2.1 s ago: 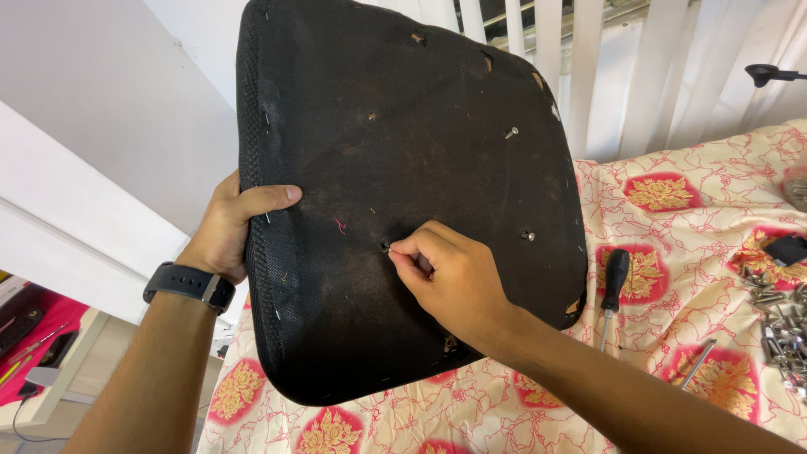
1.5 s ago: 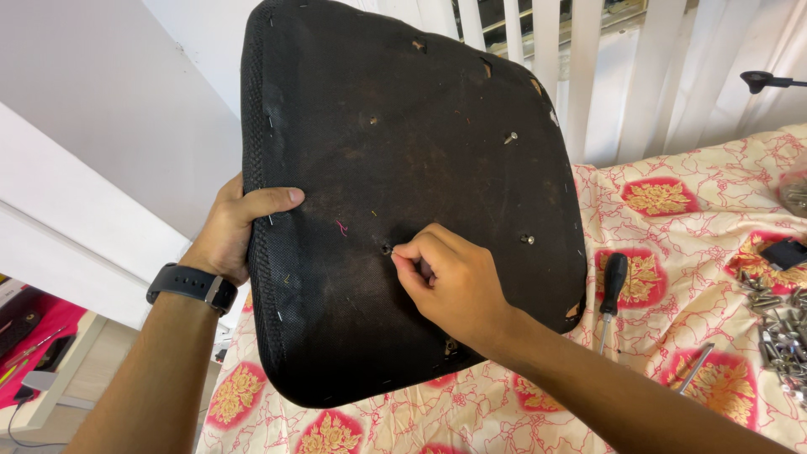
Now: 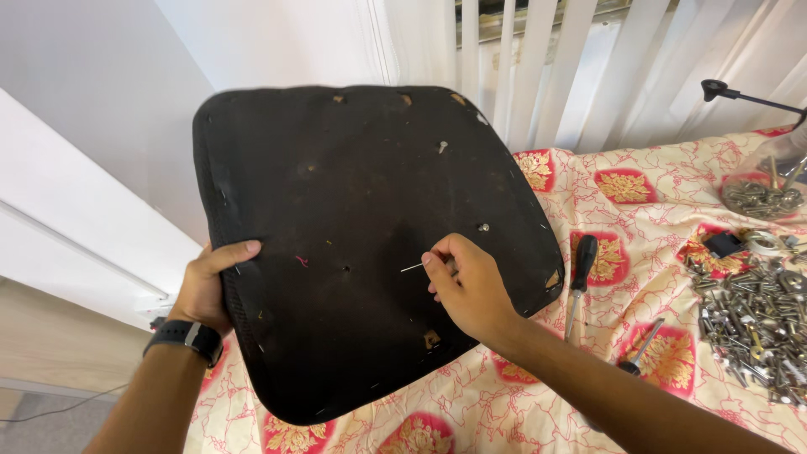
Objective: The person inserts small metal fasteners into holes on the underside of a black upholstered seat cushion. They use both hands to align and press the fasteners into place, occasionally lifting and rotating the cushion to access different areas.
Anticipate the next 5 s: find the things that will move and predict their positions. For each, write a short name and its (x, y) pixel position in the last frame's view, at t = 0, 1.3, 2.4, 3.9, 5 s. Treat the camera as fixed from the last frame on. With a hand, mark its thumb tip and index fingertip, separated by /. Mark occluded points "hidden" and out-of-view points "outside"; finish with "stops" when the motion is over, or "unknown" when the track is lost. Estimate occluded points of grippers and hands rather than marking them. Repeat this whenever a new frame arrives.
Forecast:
black seat cushion: (368, 242) (411, 288) (383, 286) (375, 280) (375, 280)
thin silver screw: (414, 266) hidden (357, 303) (482, 283) hidden
left hand: (252, 245)/(260, 224) (331, 330)/(320, 353) (393, 299)/(389, 311) (471, 297)/(468, 297) (488, 325)/(485, 320)
right hand: (426, 257)/(431, 264) (388, 367)/(398, 359) (370, 306)/(380, 304) (497, 296)/(499, 280) (584, 299)/(598, 312)

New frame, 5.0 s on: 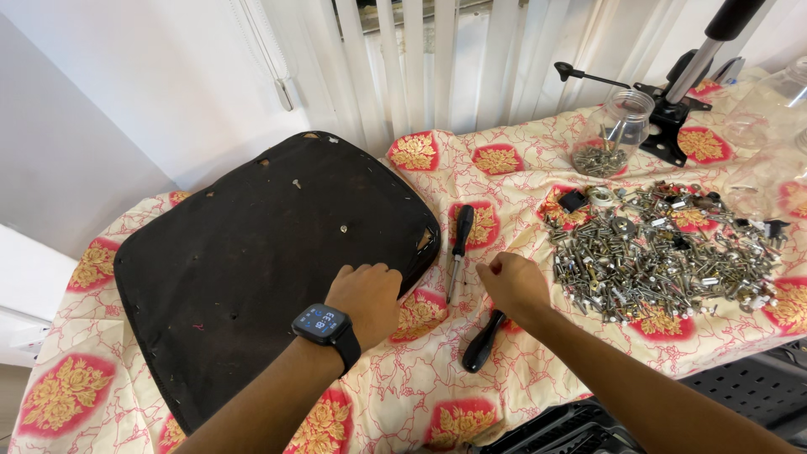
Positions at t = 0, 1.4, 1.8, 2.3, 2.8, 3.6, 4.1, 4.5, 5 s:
left hand: (391, 301)/(389, 297) (407, 370)/(412, 325) (444, 405)/(434, 347) (422, 380)/(422, 346) (359, 301)/(347, 288) (404, 316)/(398, 316) (466, 325)/(460, 324) (478, 319)/(472, 318) (477, 295)/(470, 296)
right hand: (480, 268)/(494, 278) (449, 324)/(431, 286) (458, 331)/(456, 297) (438, 321)/(450, 295) (409, 294)/(408, 278) (479, 269)/(483, 265) (551, 273)/(550, 272) (582, 239)/(582, 238) (600, 165)/(606, 146)

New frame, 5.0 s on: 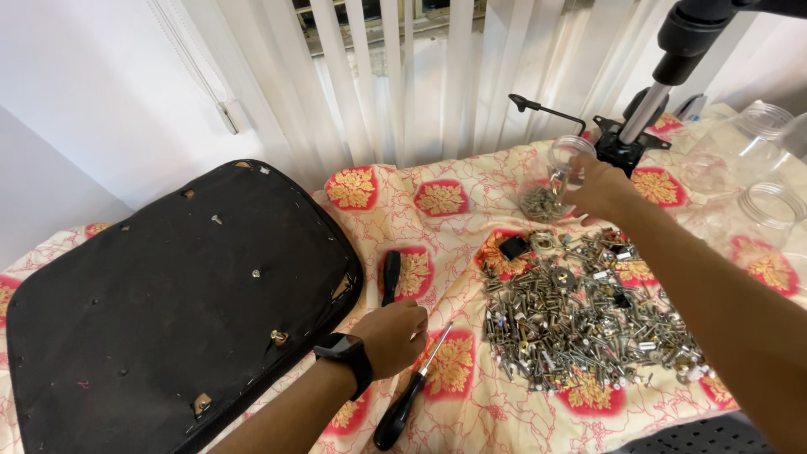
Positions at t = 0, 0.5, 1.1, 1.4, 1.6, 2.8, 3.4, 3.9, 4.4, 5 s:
clear plastic jar of screws: (555, 180) (537, 205) (434, 267) (427, 271) (431, 268) (410, 240) (408, 235) (399, 239) (401, 245) (392, 244)
long brass-colored bolt: hidden hidden hidden hidden hidden (425, 244) (444, 265) (451, 292) (451, 294) (451, 300)
left hand: (421, 335)/(415, 335) (453, 312)/(444, 310) (386, 225)/(432, 231) (385, 233)/(425, 235) (393, 232)/(430, 233) (360, 204)/(386, 183) (348, 182)/(382, 174) (336, 193)/(369, 184) (347, 197)/(375, 187) (340, 200)/(362, 200)
right hand: (562, 198)/(568, 178) (552, 233)/(559, 225) (482, 281)/(474, 270) (482, 280)/(464, 272) (448, 276)/(433, 258) (470, 247)/(420, 256) (471, 262)/(439, 261) (472, 260)/(436, 271) (459, 271)/(439, 285) (454, 281)/(436, 292)

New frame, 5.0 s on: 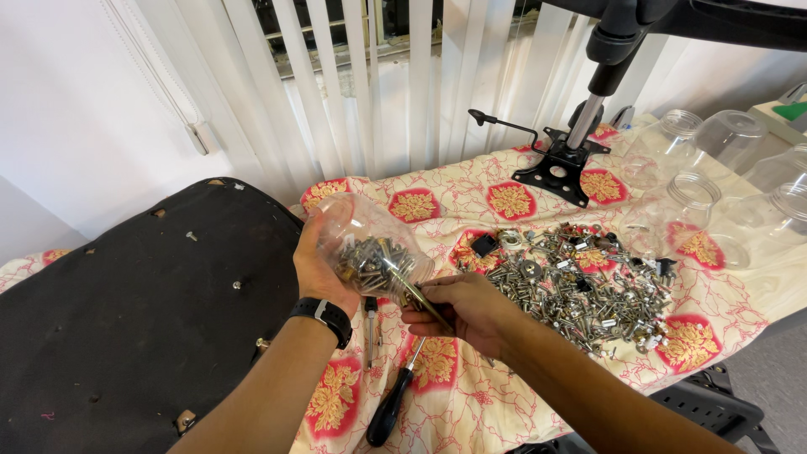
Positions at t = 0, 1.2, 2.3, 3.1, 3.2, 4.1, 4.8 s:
clear plastic jar of screws: (368, 250) (374, 282) (383, 281) (459, 222) (470, 199) (474, 191) (463, 189)
long brass-colored bolt: (426, 304) (440, 293) hidden hidden hidden hidden hidden
left hand: (315, 213)/(335, 214) (316, 266)/(348, 262) (325, 270)/(372, 262) (390, 269)/(411, 297) (379, 275)/(393, 299) (353, 275)/(367, 290) (330, 285)/(338, 288)
right hand: (428, 285)/(411, 297) (441, 277)/(432, 290) (448, 242)/(432, 238) (490, 204)/(489, 217) (495, 183)/(499, 198) (494, 171)/(494, 189) (336, 278)/(341, 285)

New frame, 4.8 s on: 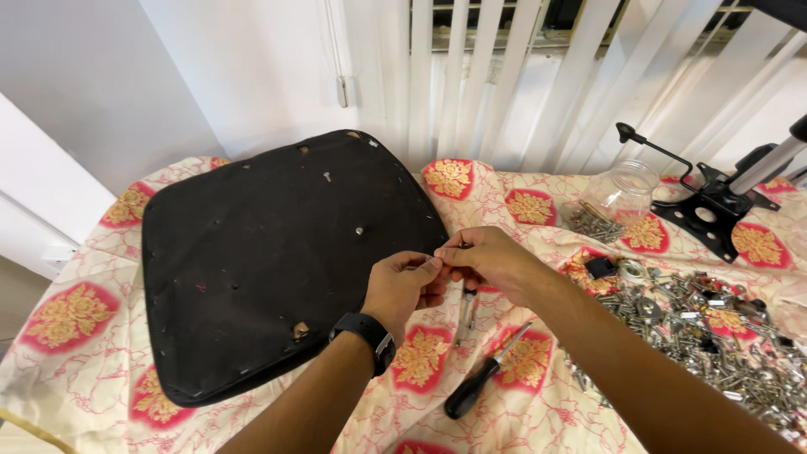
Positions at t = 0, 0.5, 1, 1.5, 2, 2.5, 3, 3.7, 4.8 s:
black seat cushion: (288, 262) (288, 262) (288, 262) (288, 262) (323, 263) (326, 265) stops
long brass-colored bolt: hidden hidden hidden (354, 266) (320, 284) (329, 294) (330, 297) (328, 298) hidden
left hand: (436, 258)/(441, 263) (393, 258)/(393, 261) (372, 278)/(369, 268) (322, 272)/(322, 263) (274, 291)/(220, 285) (280, 296)/(264, 306) (284, 299)/(267, 307) (289, 296)/(255, 260) (311, 308)/(325, 289)
right hand: (442, 254)/(444, 261) (390, 247)/(402, 270) (369, 271)/(379, 277) (358, 273)/(362, 266) (324, 289)/(327, 280) (331, 294)/(328, 286) (332, 300)/(331, 294) (324, 309)/(332, 291) (323, 310)/(331, 298)

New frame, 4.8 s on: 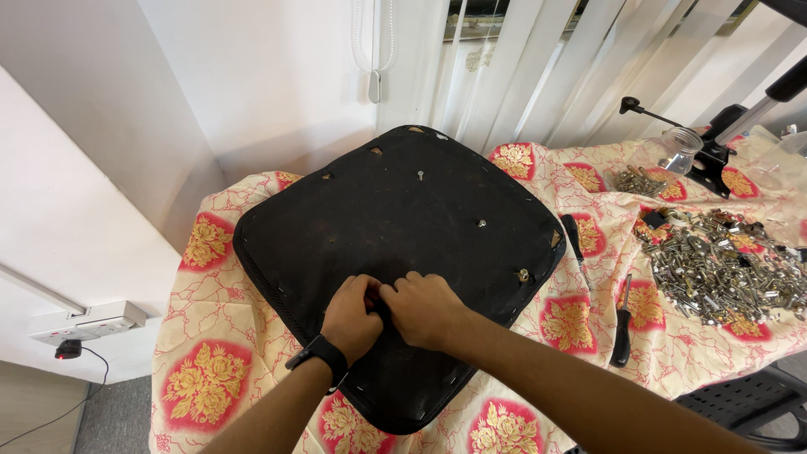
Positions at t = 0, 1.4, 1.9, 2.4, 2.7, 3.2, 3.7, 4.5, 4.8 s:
left hand: (372, 314)/(379, 292) (373, 314)/(382, 295) (374, 313)/(380, 295) (376, 313)/(381, 296) (375, 310)/(381, 296) (374, 313)/(382, 296) (399, 330)/(389, 293) (401, 338)/(387, 300) (402, 340)/(386, 299)

